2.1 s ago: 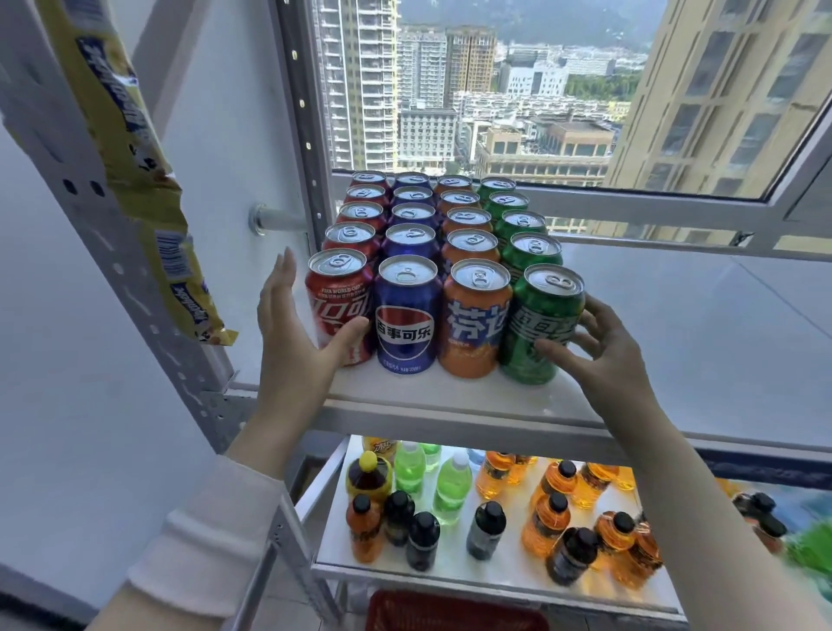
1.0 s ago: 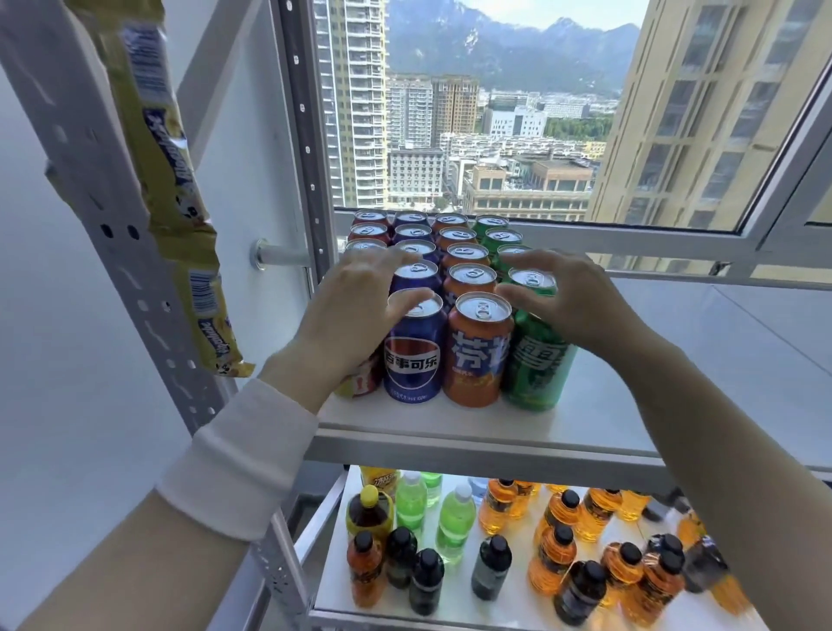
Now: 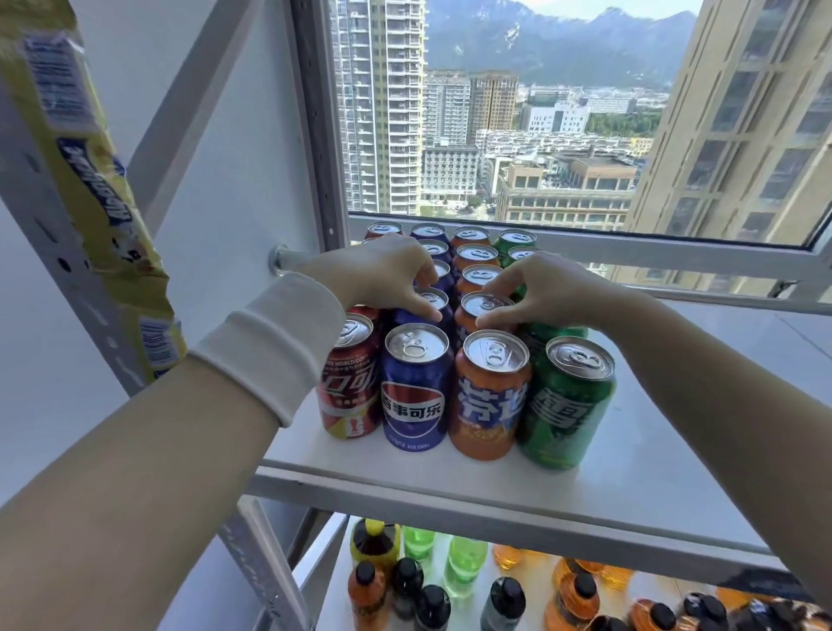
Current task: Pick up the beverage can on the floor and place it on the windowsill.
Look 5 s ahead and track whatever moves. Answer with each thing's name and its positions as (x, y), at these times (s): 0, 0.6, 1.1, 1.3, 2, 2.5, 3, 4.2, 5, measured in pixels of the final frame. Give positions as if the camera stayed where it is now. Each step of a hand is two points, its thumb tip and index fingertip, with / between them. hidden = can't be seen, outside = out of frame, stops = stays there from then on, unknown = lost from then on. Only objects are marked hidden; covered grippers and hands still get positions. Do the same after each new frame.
left hand: (444, 317)/(436, 281) (452, 277)/(433, 248) (450, 282)/(418, 271) (454, 280)/(422, 267) (449, 264)/(424, 251) (460, 244)/(426, 239) (452, 240)/(441, 229) (464, 198)/(444, 186) (347, 367)/(322, 309)
right hand: (467, 325)/(496, 295) (464, 270)/(498, 274) (460, 277)/(495, 274) (462, 267)/(489, 272) (482, 230)/(498, 232) (487, 228)/(503, 232) (488, 228)/(504, 225) (466, 208)/(491, 197) (625, 375)/(557, 352)

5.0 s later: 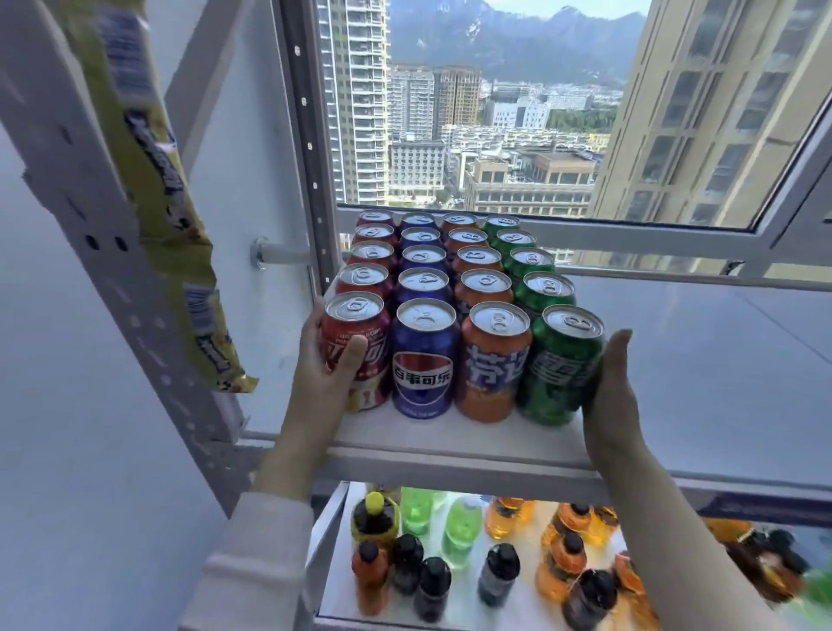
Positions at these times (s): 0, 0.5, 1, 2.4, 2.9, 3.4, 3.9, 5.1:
left hand: (372, 333)/(334, 287) (374, 336)/(342, 302) (307, 272)/(364, 275) (302, 265)/(361, 269) (298, 258)/(338, 261) (307, 257)/(360, 261) (338, 319)/(327, 281) (295, 288)/(320, 277)
right hand: (619, 328)/(551, 320) (613, 330)/(558, 313) (614, 297)/(529, 310) (600, 266)/(577, 261) (544, 299)/(544, 271) (545, 298)/(543, 271) (522, 270)/(525, 226) (660, 246)/(614, 233)

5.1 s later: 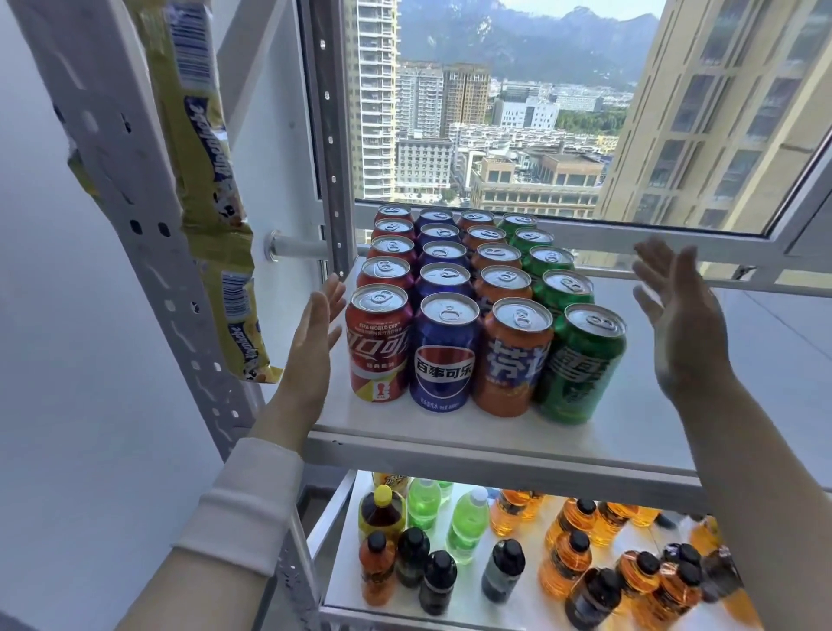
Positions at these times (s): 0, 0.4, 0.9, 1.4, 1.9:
left hand: (321, 279)/(342, 269) (335, 259)/(371, 266) (343, 272)/(406, 282) (357, 304)/(354, 271) (397, 332)/(362, 295)
right hand: (689, 246)/(636, 232) (636, 288)/(560, 300) (611, 294)/(536, 301) (646, 327)/(594, 300) (617, 339)/(574, 324)

